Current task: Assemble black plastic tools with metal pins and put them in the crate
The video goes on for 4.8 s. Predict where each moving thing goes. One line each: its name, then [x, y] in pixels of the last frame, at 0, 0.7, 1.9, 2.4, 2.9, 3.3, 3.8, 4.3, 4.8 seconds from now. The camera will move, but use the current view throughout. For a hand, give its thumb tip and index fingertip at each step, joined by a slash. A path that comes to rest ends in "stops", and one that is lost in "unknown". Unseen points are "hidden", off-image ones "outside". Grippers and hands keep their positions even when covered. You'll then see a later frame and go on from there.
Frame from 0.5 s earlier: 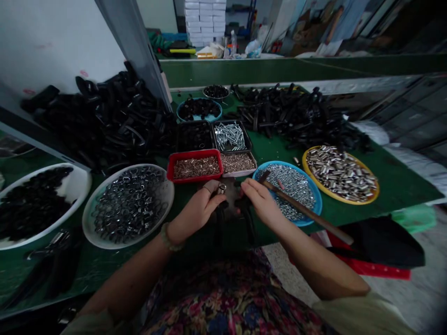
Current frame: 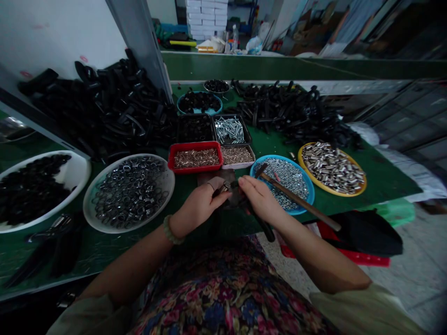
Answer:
black plastic grip handle: [221, 194] [218, 196] [207, 187] [207, 187] [207, 187] [207, 187] [209, 187] [212, 189] [212, 185]
black plastic lever handle: [256, 213] [233, 206] [209, 199] [209, 199] [209, 199] [209, 199] [210, 197] [216, 198] [216, 197]
wooden-handled hammer: [295, 198] [295, 198] [295, 198] [295, 198] [295, 198] [295, 198] [295, 198] [290, 195] [262, 200]
small copper pin: hidden hidden hidden hidden [223, 156] [232, 187] [228, 185] hidden hidden
right hand: [239, 179]/[244, 194] [230, 186]/[227, 199] [211, 151]/[209, 154] unknown

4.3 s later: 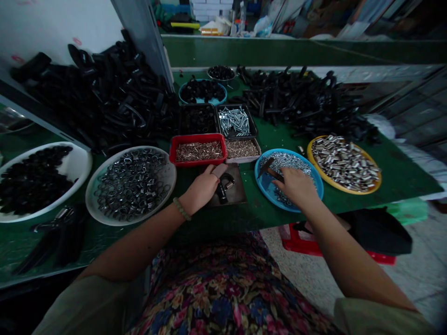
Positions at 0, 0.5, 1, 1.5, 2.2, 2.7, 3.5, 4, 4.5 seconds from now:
silver metal spring: [229, 185] [230, 185] [230, 183] [227, 179] [223, 174] stops
wooden-handled hammer: [297, 191] [267, 197] [274, 192] hidden hidden hidden [307, 200] [300, 191] [293, 193]
small copper pin: hidden hidden hidden hidden [246, 149] [227, 166] [225, 171] hidden hidden
left hand: [219, 180]/[225, 170] [214, 195]/[221, 182] [213, 195]/[221, 182] [216, 186]/[214, 187] [238, 141]/[238, 144] [229, 142]/[233, 144] [218, 177]/[220, 178] [219, 184]/[219, 183] [219, 191]/[223, 183]
right hand: [274, 179]/[278, 172] [254, 189]/[247, 177] [260, 184]/[256, 171] [249, 151]/[249, 149] [246, 151]/[244, 152] [228, 169]/[227, 171] [232, 172]/[226, 169] [281, 183]/[279, 174] [283, 188]/[281, 176]

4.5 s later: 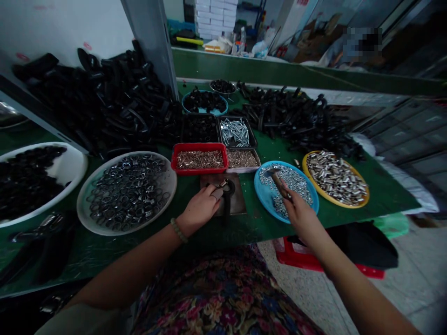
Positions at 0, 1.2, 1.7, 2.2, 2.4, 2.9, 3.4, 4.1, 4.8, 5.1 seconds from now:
wooden-handled hammer: [293, 204] [275, 212] [279, 213] [276, 214] [276, 214] [270, 217] [270, 218] [300, 209] stops
left hand: [220, 199]/[224, 192] [241, 154]/[241, 158] [238, 159]/[241, 158] [226, 189]/[224, 189] [224, 191]/[223, 190] [223, 194]/[225, 190] [223, 192]/[223, 191] [217, 187]/[217, 187] stops
right hand: [283, 198]/[280, 186] [267, 203]/[264, 188] [270, 204]/[266, 192] [266, 205]/[261, 191] [265, 205]/[262, 191] [260, 208]/[256, 195] [261, 211]/[257, 198] [286, 177]/[289, 178] [238, 178]/[237, 179] [228, 180]/[227, 179]

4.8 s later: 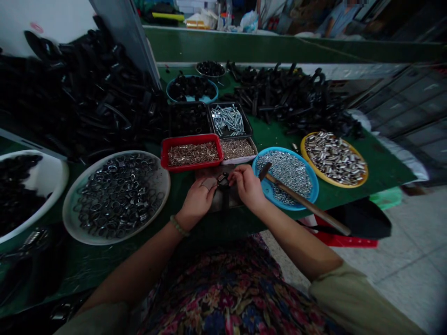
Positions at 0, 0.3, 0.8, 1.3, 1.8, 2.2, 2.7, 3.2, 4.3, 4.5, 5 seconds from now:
black plastic grip handle: [213, 186] [212, 190] [214, 187] [215, 184] [215, 188] [210, 190] [209, 192] [209, 192] [223, 191] [223, 188] [214, 196]
black plastic lever handle: [226, 196] [225, 199] [227, 197] [228, 197] [229, 199] [226, 199] [223, 200] [223, 201] [247, 203] [245, 199] [229, 206]
silver metal spring: [221, 178] [221, 178] [221, 178] [221, 178] [222, 178] [221, 178] [219, 178] [219, 178] [228, 163] [228, 161] hidden
wooden-handled hammer: [302, 200] [302, 200] [302, 200] [303, 199] [295, 198] [252, 202] [278, 201] [302, 200] stops
left hand: [215, 186]/[217, 184] [215, 186]/[217, 184] [219, 187]/[219, 184] [222, 187]/[220, 184] [219, 196]/[223, 182] [205, 213]/[211, 201] [98, 187]/[103, 178] [45, 198]/[52, 193] [206, 186]/[203, 182] [210, 189]/[209, 173] [216, 219]/[219, 209]
right hand: [235, 172]/[234, 174] [224, 175]/[223, 174] [271, 148]/[268, 144] [278, 174]/[275, 165] [282, 192]/[279, 180] [248, 202]/[242, 185] unknown

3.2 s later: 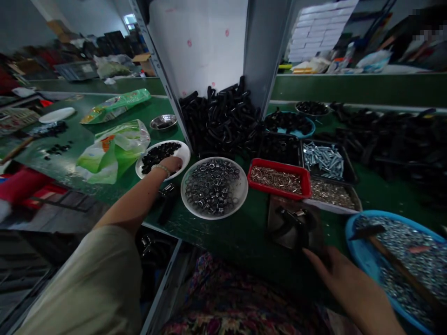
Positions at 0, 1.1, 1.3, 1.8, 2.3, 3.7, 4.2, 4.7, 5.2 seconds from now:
black plastic grip handle: [285, 222] [305, 230] [306, 227] [290, 230] [153, 198] stops
black plastic lever handle: [302, 241] [356, 258] [351, 252] [318, 249] [164, 205] [161, 210] stops
silver metal spring: [300, 214] [318, 205] [318, 203] hidden hidden hidden hidden hidden hidden
long silver bolt: hidden hidden hidden hidden hidden [341, 213] [320, 216] [297, 230] [295, 221]
small black plastic knob: hidden hidden hidden hidden hidden hidden [315, 215] [296, 232] [303, 230]
left hand: [179, 170]/[182, 168] [304, 215]/[302, 210] [304, 220]/[305, 205] [295, 254]/[298, 246] [158, 200]/[156, 197] [294, 161]/[297, 161] [331, 232]/[328, 215] [303, 238]/[303, 231] [236, 181]/[235, 181]
right hand: [311, 255]/[320, 258] [355, 251]/[329, 240] [350, 246]/[326, 239] [315, 264]/[308, 245] [315, 160]/[325, 165] [341, 218]/[342, 213] [317, 230]/[317, 214] [301, 231]/[309, 221] [306, 232]/[303, 226]

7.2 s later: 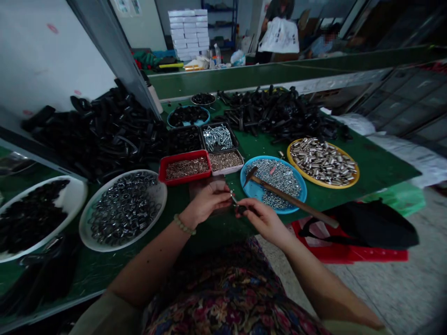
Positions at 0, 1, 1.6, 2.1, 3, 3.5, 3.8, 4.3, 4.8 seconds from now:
long silver bolt: [234, 200] [231, 180] [234, 206] [205, 210] [206, 197] [201, 185] [204, 188] [213, 202] [213, 211]
small black plastic knob: [240, 209] [236, 186] [244, 215] [211, 215] [213, 199] [210, 191] [212, 192] [218, 206] [219, 214]
small metal clip: [230, 194] hidden [223, 216] [202, 206] [208, 197] [204, 187] [207, 189] [213, 200] [213, 211]
black plastic grip handle: hidden hidden hidden hidden hidden hidden [147, 178] [194, 203] [201, 205]
left hand: [233, 196]/[230, 190] [238, 237]/[243, 239] [225, 220]/[226, 214] [203, 211]/[203, 207] [165, 174]/[183, 172] [114, 164]/[111, 165] [151, 180]/[141, 160] [204, 194]/[197, 190] [210, 206]/[207, 197]
right hand: [245, 212]/[236, 205] [237, 186]/[237, 181] [246, 217]/[241, 211] [214, 217]/[207, 212] [212, 198]/[212, 195] [211, 192]/[211, 188] [214, 193]/[213, 189] [221, 208]/[216, 203] [221, 213]/[216, 212]

